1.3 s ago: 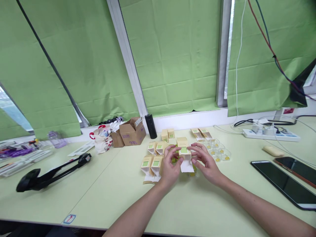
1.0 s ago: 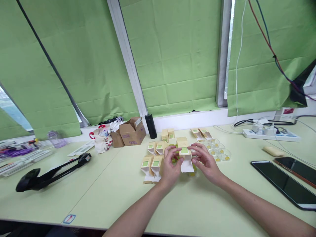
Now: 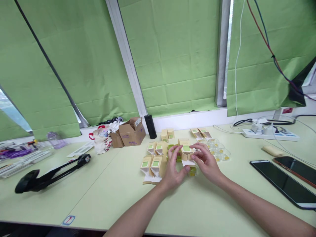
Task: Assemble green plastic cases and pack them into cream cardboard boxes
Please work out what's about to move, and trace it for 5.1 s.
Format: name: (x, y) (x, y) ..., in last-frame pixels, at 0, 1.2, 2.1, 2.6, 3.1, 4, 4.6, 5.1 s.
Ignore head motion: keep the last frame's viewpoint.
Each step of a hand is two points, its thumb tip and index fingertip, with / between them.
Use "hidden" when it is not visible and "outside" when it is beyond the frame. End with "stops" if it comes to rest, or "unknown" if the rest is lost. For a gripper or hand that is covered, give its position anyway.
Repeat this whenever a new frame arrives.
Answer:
cream cardboard box with green label: (186, 151) (183, 150) (184, 149) (183, 149) (182, 144) (176, 149) (186, 164) (186, 165)
green plastic case with clear lid: (192, 171) (192, 171) (192, 171) (192, 171) (192, 171) (190, 168) (197, 161) (197, 161)
left hand: (191, 167)/(183, 147) (183, 159)/(180, 152) (184, 158)/(180, 152) (184, 156)/(180, 152) (180, 157)/(178, 147) (176, 153)/(170, 145) (183, 168)/(181, 155) (180, 157)/(181, 156)
right hand: (193, 154)/(190, 148) (191, 161)/(187, 152) (190, 161)/(187, 153) (190, 159)/(187, 154) (189, 162)/(184, 154) (193, 171)/(191, 167) (199, 165)/(198, 163) (200, 165)/(198, 162)

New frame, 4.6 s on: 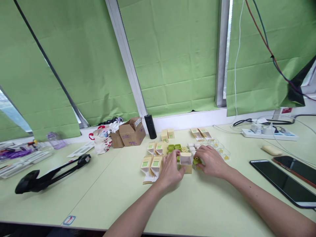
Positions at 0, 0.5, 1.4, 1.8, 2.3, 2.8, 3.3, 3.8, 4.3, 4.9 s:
cream cardboard box with green label: (186, 164) (186, 165) (187, 166) (187, 166) (189, 168) stops
green plastic case with clear lid: (197, 161) (197, 161) (197, 152) (191, 148) (190, 152) (188, 157) (188, 161) (187, 163) stops
left hand: (183, 168)/(181, 155) (180, 157)/(181, 156) (177, 164)/(179, 151) stops
right hand: (199, 164)/(198, 162) (200, 164)/(198, 162) (199, 155)/(197, 151) (196, 152)/(194, 144) (193, 155)/(189, 148) (191, 160)/(187, 152) (191, 164)/(188, 159) (190, 162)/(187, 162) (189, 160)/(188, 165) (190, 160)/(189, 166)

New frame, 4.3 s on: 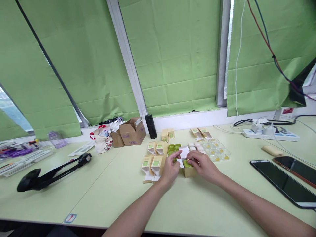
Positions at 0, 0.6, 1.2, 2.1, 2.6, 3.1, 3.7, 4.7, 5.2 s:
left hand: (179, 164)/(182, 151) (179, 164)/(182, 151) (178, 163)/(181, 151) (185, 159)/(181, 151) (185, 161)/(181, 152) (185, 161)/(181, 152) (185, 161)/(180, 153) (185, 161)/(183, 159) (182, 159)/(183, 157)
right hand: (189, 159)/(189, 164) (190, 159)/(189, 165) (196, 155)/(193, 152) (195, 159)/(192, 151) (195, 160)/(192, 151) (188, 158)/(189, 153) (187, 160)/(189, 153) (190, 158)/(190, 153) (190, 160)/(191, 161)

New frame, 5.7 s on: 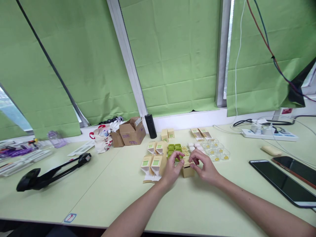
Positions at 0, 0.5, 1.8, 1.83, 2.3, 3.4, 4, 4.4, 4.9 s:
cream cardboard box with green label: (188, 169) (187, 169) (186, 167) (186, 167) (189, 164) (176, 133) hidden hidden hidden
left hand: (184, 160)/(183, 157) (184, 163)/(184, 157) (180, 160)/(183, 156) (180, 159)/(183, 156) (177, 157)/(179, 157) (174, 136)/(177, 128) (172, 140)/(174, 134) (176, 143)/(176, 139) (176, 143)/(175, 138)
right hand: (190, 163)/(192, 164) (191, 167)/(192, 167) (192, 170)/(186, 159) (193, 170)/(186, 159) (200, 161)/(195, 158) (202, 172)/(198, 170) stops

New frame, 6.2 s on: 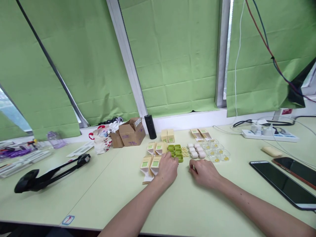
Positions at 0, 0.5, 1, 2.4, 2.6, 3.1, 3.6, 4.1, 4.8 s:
open green plastic case base: (180, 159) (180, 161) (182, 161) (187, 157) stops
left hand: (174, 164)/(177, 167) (175, 165)/(178, 168) (177, 164)/(179, 168) (180, 162)/(184, 155) (180, 161)/(184, 154) (180, 159)/(181, 152) (182, 159)/(182, 156) (175, 156)/(178, 158) (174, 155)/(178, 159)
right hand: (193, 169)/(193, 170) (192, 169)/(190, 166) (192, 167)/(188, 160) (191, 161)/(190, 149) (191, 160)/(190, 150) (190, 163)/(190, 149) (190, 162)/(187, 148) (189, 161)/(187, 150) (189, 161)/(188, 151)

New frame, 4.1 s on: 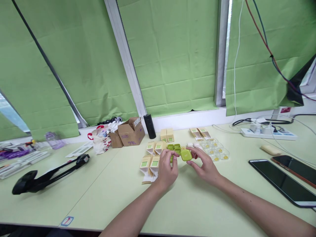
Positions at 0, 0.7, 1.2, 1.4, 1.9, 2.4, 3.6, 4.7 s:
open green plastic case base: (186, 155) (187, 155) (186, 155) (186, 155) (186, 155) (187, 159) (179, 152) (181, 154)
left hand: (175, 156)/(178, 157) (174, 155)/(177, 158) (173, 154)/(177, 162) (175, 155)/(177, 158) (174, 155)/(178, 161) (178, 162)/(188, 154) (182, 157)/(176, 147) (180, 160)/(178, 149)
right hand: (189, 160)/(186, 150) (189, 160)/(187, 150) (189, 161)/(187, 150) (189, 160)/(187, 150) (189, 161)/(186, 150) (188, 163)/(185, 153) (191, 162)/(187, 162) (191, 152)/(190, 154)

